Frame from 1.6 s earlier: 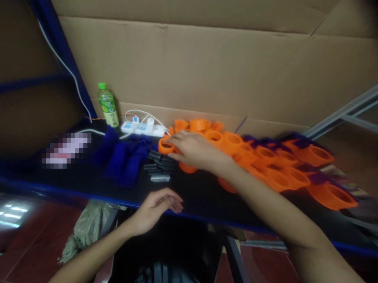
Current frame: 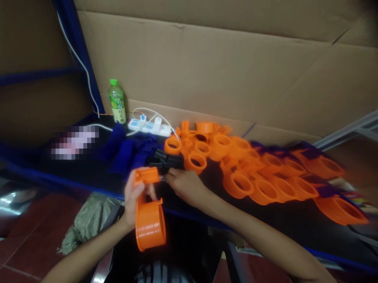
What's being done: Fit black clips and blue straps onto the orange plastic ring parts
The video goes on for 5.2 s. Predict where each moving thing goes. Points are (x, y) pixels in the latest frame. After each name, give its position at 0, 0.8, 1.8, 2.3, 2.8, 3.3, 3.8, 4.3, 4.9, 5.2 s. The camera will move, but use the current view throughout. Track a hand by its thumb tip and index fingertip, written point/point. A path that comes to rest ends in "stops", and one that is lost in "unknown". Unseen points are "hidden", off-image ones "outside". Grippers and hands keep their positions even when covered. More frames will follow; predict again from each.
orange plastic ring part: (150, 214) (159, 212) (160, 211) (160, 209) (164, 207) (162, 211) (149, 207) (150, 210) (159, 208) (157, 210)
small silver metal strip: (164, 178) (171, 168) (158, 169) (156, 168) (156, 167) (155, 169) (150, 167) (150, 169) hidden hidden
black cylindrical clip: hidden hidden hidden (157, 150) (158, 170) (155, 174) (150, 171) stops
small blue plastic cap: hidden hidden hidden hidden hidden hidden hidden hidden (170, 168) (167, 176)
left hand: (145, 181)/(148, 171) (158, 180)/(158, 174) (157, 178)/(158, 173) (155, 176)/(156, 174) (157, 177)/(156, 171) (155, 179)/(156, 175) (143, 166)/(159, 177) (144, 168)/(154, 170) (160, 173)/(158, 168) (157, 172)/(156, 168)
right hand: (174, 181)/(169, 180) (177, 170)/(174, 168) (156, 161)/(158, 158) (164, 151)/(162, 149) (169, 169)/(166, 166) (167, 179)/(162, 177) (154, 139)/(152, 138) (153, 134)/(151, 135) (176, 167)/(173, 166) (169, 173)/(167, 163)

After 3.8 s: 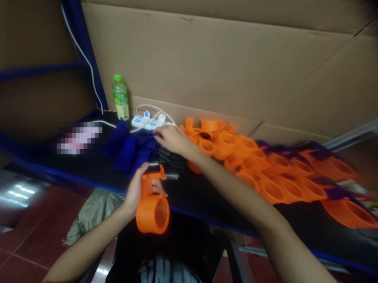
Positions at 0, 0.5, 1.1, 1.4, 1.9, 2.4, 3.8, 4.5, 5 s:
orange plastic ring part: (152, 204) (153, 207) (163, 206) (160, 207) (166, 207) (163, 211) (162, 230) (165, 214) (161, 225)
small silver metal strip: (154, 164) (153, 166) hidden hidden hidden (157, 168) (166, 175) (169, 183) (172, 190)
black cylindrical clip: (154, 168) (153, 171) (156, 169) (154, 170) (155, 171) (157, 172) (166, 180) (173, 177) (168, 191)
small blue plastic cap: hidden hidden (174, 166) (171, 174) (174, 172) (170, 173) (176, 186) (182, 187) (173, 200)
left hand: (147, 163)/(162, 175) (148, 165)/(157, 167) (164, 170)/(161, 166) (161, 169)/(159, 166) (165, 172)/(161, 168) (165, 172)/(163, 169) (172, 188)/(169, 183) (179, 193)/(174, 175) (184, 206)/(182, 193)
right hand: (157, 136)/(155, 135) (156, 131)/(155, 132) (181, 165)/(177, 164) (174, 170)/(171, 161) (172, 164)/(173, 163) (175, 180)/(169, 170) (182, 193)/(176, 181) (185, 196)/(182, 182) (156, 154)/(155, 153)

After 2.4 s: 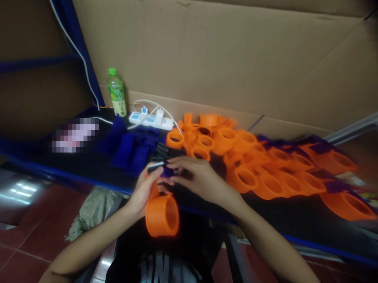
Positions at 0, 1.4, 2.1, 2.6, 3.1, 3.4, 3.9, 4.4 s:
orange plastic ring part: (162, 208) (160, 227) (163, 211) (159, 221) (163, 220) (168, 212) (170, 197) (173, 197)
small silver metal strip: (155, 164) (164, 171) (167, 180) (170, 186) (165, 184) hidden hidden hidden
black cylindrical clip: (155, 168) (164, 177) (171, 174) (166, 188) hidden hidden hidden hidden
small blue plastic cap: (168, 170) (174, 182) (180, 184) (171, 197) (165, 194) (154, 185) (144, 171) (150, 173)
wide blue plastic strap: hidden hidden hidden hidden (138, 144) (142, 127) (173, 174) (175, 174)
left hand: (163, 168)/(161, 165) (170, 184)/(167, 179) (177, 189)/(172, 172) (182, 202)/(181, 190) (176, 196)/(171, 194) (158, 178)/(160, 169) (151, 167)/(154, 165) (157, 170)/(157, 167)
right hand: (173, 176)/(167, 166) (180, 190)/(174, 177) (183, 192)/(180, 178) (153, 150)/(153, 149) (131, 139)/(136, 140) (150, 123)/(151, 127) (188, 183)/(181, 178) (192, 188)/(179, 177)

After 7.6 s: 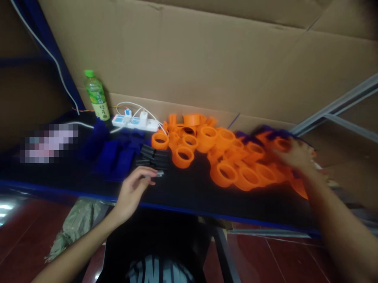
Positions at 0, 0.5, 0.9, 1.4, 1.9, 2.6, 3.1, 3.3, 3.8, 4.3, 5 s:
orange plastic ring part: hidden (270, 140) (276, 146) stops
orange plastic ring part: (192, 119) (192, 119) (192, 119) (192, 119) (192, 119) (192, 120) (195, 107) (192, 105) (134, 202) (143, 211) (146, 213)
wide blue plastic strap: hidden (266, 130) (277, 134) stops
left hand: (150, 176)/(156, 176) (151, 176)/(157, 177) (150, 176)/(156, 177) (152, 177)/(157, 180) (153, 178)/(157, 182) (154, 180)/(158, 182) (153, 179)/(158, 179) (144, 174)/(148, 159) (122, 172)/(126, 161) (148, 178)/(150, 164) (155, 181)/(156, 169)

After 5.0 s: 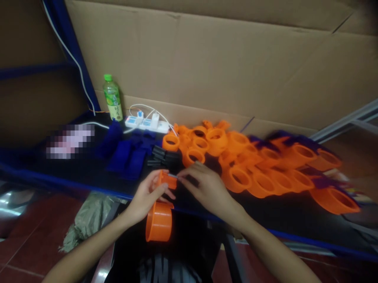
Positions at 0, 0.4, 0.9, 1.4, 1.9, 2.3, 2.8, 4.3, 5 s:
orange plastic ring part: (160, 212) (161, 212) (158, 211) (160, 209) (162, 208) (160, 210) (151, 210) stops
small silver metal strip: (172, 175) (168, 173) (166, 173) (164, 170) (162, 168) (158, 169) (154, 167) (148, 164) (150, 165)
black cylindrical clip: hidden hidden (174, 162) (173, 161) (163, 173) (159, 174) (155, 172) (149, 169) (151, 170)
left hand: (168, 182)/(168, 170) (167, 181)/(167, 173) (163, 176)/(165, 170) (162, 174)/(163, 168) (161, 175)/(161, 170) (159, 176)/(158, 171) (154, 171)/(157, 169) (146, 167)/(149, 166) (147, 167)/(155, 168)
right hand: (183, 177)/(180, 178) (175, 173)/(171, 172) (178, 165)/(174, 161) (179, 163)/(177, 159) (175, 176)/(170, 174) (172, 181)/(167, 178) (170, 169)/(165, 165) (164, 173)/(154, 160) (164, 175)/(159, 159)

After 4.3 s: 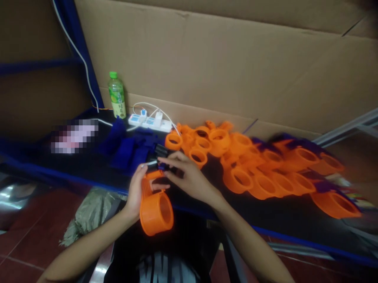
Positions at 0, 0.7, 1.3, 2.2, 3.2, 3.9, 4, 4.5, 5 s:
orange plastic ring part: (155, 206) (156, 207) (154, 214) (163, 214) (159, 221) (160, 228) (161, 229) (158, 223) (158, 221)
small silver metal strip: (151, 163) (153, 163) (156, 169) (169, 185) (164, 184) (168, 189) (167, 189) (155, 187) (151, 182)
black cylindrical clip: (152, 167) (154, 168) (156, 174) (164, 187) (160, 187) (164, 191) (162, 192) hidden hidden
small blue plastic cap: (163, 166) (167, 167) (167, 178) (170, 199) (162, 197) (167, 202) (165, 202) (153, 204) (151, 198)
wide blue plastic strap: hidden hidden hidden (118, 131) (118, 131) (118, 131) (118, 131) (116, 134) (114, 111)
left hand: (150, 165)/(152, 165) (150, 165)/(158, 167) (159, 177)/(160, 170) (179, 202)/(171, 182) (171, 200)/(169, 185) (177, 204)/(173, 191) (175, 205)/(172, 193) (162, 206)/(166, 186) (158, 196)/(162, 179)
right hand: (167, 172)/(158, 159) (167, 174)/(162, 158) (167, 185)/(164, 167) (172, 208)/(176, 180) (142, 146)/(143, 145) (132, 138)/(137, 138) (126, 130)/(131, 128) (115, 122)/(118, 112) (125, 104)/(120, 89)

